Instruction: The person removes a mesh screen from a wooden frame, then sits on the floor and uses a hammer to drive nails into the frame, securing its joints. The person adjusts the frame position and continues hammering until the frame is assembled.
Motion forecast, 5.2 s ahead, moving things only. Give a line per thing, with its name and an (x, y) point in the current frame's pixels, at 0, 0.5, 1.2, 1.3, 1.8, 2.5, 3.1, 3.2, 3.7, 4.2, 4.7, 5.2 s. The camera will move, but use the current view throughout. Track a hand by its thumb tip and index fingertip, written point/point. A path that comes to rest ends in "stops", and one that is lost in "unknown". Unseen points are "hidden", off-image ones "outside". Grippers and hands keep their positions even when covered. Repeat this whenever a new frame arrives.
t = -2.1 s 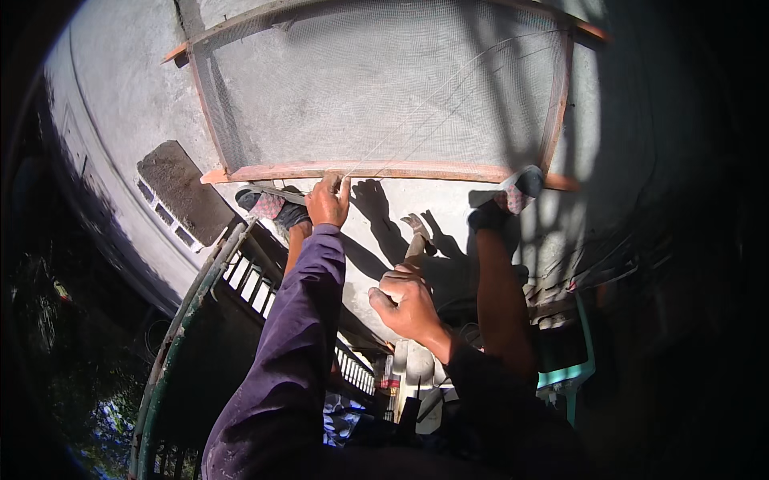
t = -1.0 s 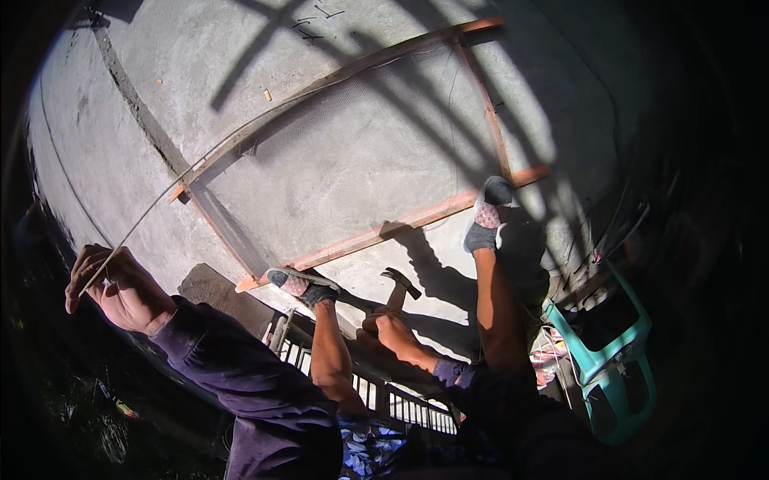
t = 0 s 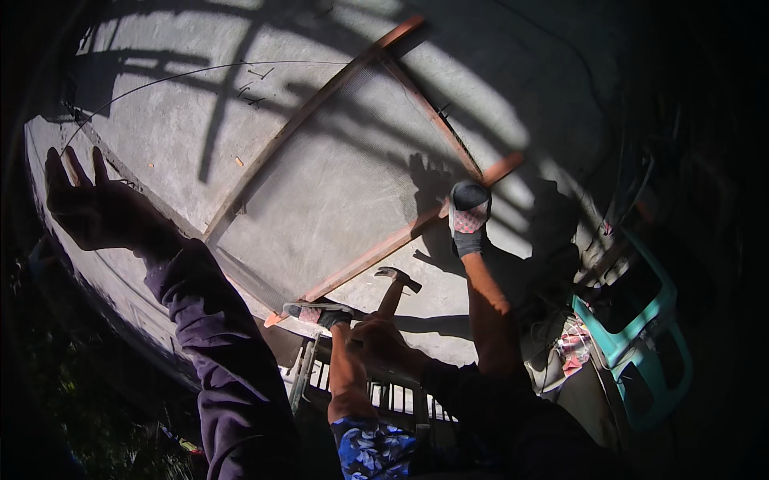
claw hammer with wooden handle: (392, 296) (406, 286) (407, 290) (407, 291) (405, 283) (387, 307) (368, 318) (365, 318) (366, 319) (355, 325) (365, 315) (372, 322)
wire mesh screen: (342, 192) (342, 192) (342, 192) (342, 192) (342, 192) (342, 192) (342, 192) (342, 192) (339, 199) (345, 192) (312, 210) (311, 221)
thin wire strand: (204, 70) hidden hidden hidden hidden (375, 108) stops
left hand: (63, 201)/(56, 165) (301, 167)/(274, 174) outside (364, 19)/(356, 31) (353, 82)/(317, 70) (347, 288)/(357, 286) (339, 267)/(348, 263) (341, 266)/(348, 263) (333, 285)/(343, 276) (307, 300)/(320, 288) (271, 315)/(290, 296) (266, 319)/(284, 318)
right hand: (349, 343)/(359, 344) (352, 337)/(361, 338) (349, 344)/(359, 346) (349, 342)/(359, 342) (351, 344)/(358, 343) (376, 356)/(381, 355) (379, 351)/(384, 351) (378, 351)/(383, 350) (374, 353)/(381, 352) (369, 356)/(377, 354) (371, 353)/(375, 351) (364, 364)/(375, 361)

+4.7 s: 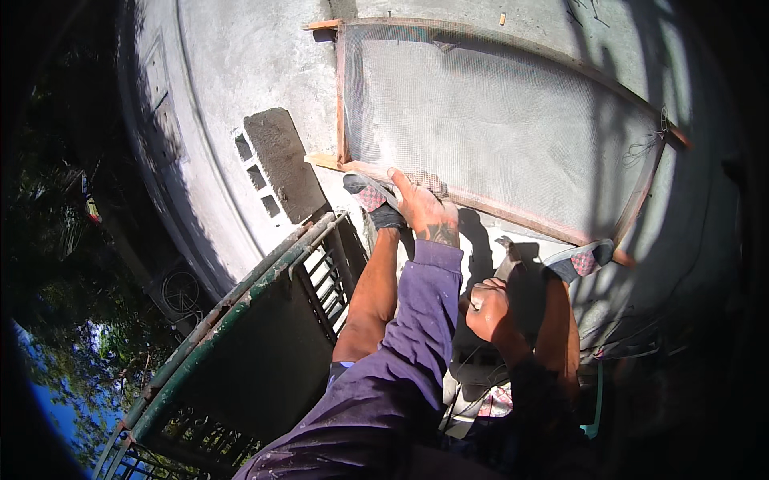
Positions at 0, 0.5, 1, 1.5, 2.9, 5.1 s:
claw hammer with wooden handle: (505, 268) (499, 278) (498, 288) (551, 373) (655, 268) hidden
wire mesh screen: (493, 120) (500, 131) (467, 167) (463, 146) (557, 262) (693, 74)
left hand: (391, 169)/(416, 168) (408, 173)/(417, 190) (461, 251)/(466, 256) (609, 369)/(616, 334) outside unknown
right hand: (465, 303)/(472, 306) (445, 308)/(455, 312) (445, 323)/(449, 318) (512, 412)/(523, 421) (629, 220)/(590, 209) unknown

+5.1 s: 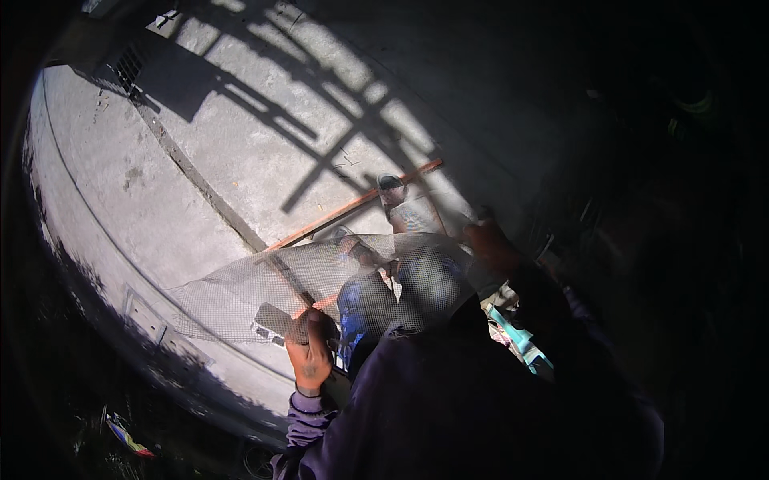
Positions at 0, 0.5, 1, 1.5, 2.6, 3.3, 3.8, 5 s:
wire mesh screen: (342, 286) (436, 101) (542, 171) (173, 26) (22, 187) hidden hidden (21, 231)
left hand: (313, 312)/(332, 321) (281, 226)/(311, 219) (235, 299)/(243, 296) (144, 153)/(122, 120) (30, 221)/(27, 204) unknown
right hand: (470, 238)/(472, 232) (656, 71)/(642, 76) (638, 149)/(624, 141) (193, 69)/(182, 53) unknown

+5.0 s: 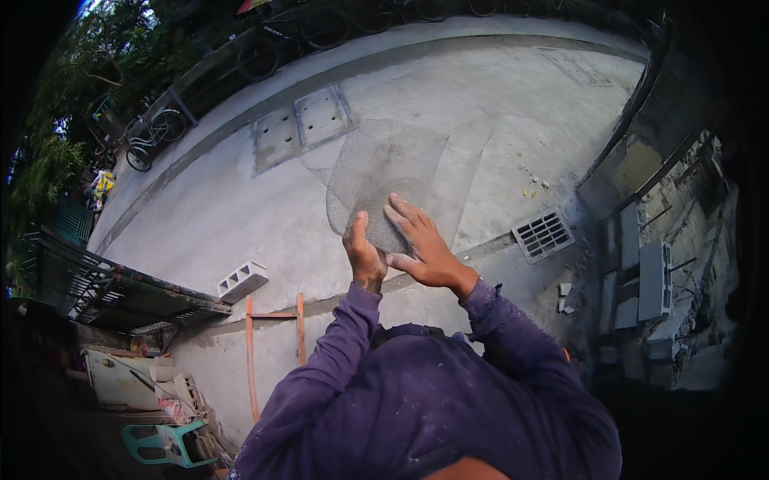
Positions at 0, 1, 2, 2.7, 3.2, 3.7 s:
wire mesh screen: (390, 186) (502, 164) (565, 135) (634, 177) (637, 186) (672, 170)
left hand: (361, 215)/(365, 201) (460, 181)/(487, 191) (544, 138)/(545, 144) (625, 178)/(621, 186) (610, 183)/(610, 174) (662, 174)/(671, 157)
right hand: (391, 257)/(391, 213) (536, 187)/(495, 181) (562, 141)/(569, 144) (639, 185)/(640, 192) (633, 212)/(659, 190) (676, 185)/(676, 177)

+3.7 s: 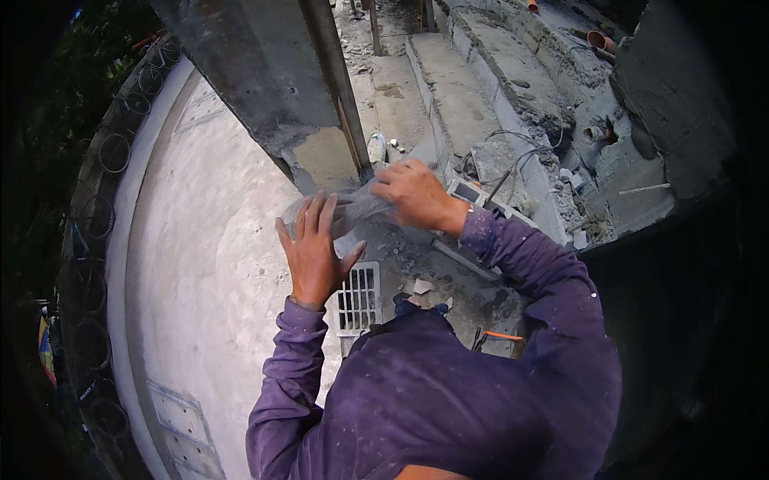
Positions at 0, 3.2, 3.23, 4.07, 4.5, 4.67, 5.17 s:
left hand: (355, 242)/(334, 201) outside outside outside outside (497, 478)/(496, 470) (530, 477)/(528, 470)
right hand: (389, 203)/(376, 193) outside outside outside outside outside unknown

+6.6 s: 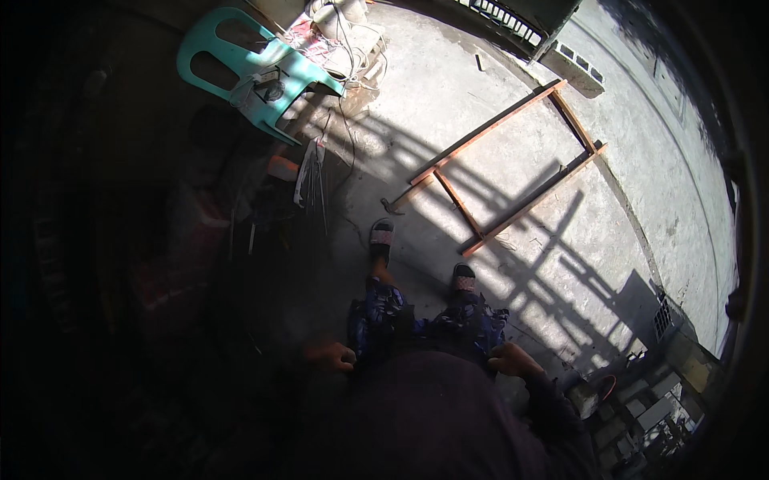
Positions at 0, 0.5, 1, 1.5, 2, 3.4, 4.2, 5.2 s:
wooden frame: (514, 162) (514, 162) (514, 162) (501, 173) (506, 185) (493, 194) (502, 177) (492, 186)
pointed trowel with yellow handle: hidden (327, 236) (297, 242) (281, 245) (272, 246) (451, 182) (456, 204) (456, 214)
left hand: (349, 369)/(350, 364) (333, 334)/(328, 332) (433, 259)/(437, 252) (376, 187)/(377, 177) (278, 247)/(269, 252) (415, 219)/(420, 222) (419, 188)/(418, 180) (423, 185)/(420, 178)
right hand: (487, 364)/(488, 364) (403, 390)/(401, 389) (473, 277)/(477, 276) (472, 251)/(474, 257) (488, 265)/(488, 270) (421, 212)/(421, 207) (446, 239)/(457, 238) (438, 235)/(441, 237)

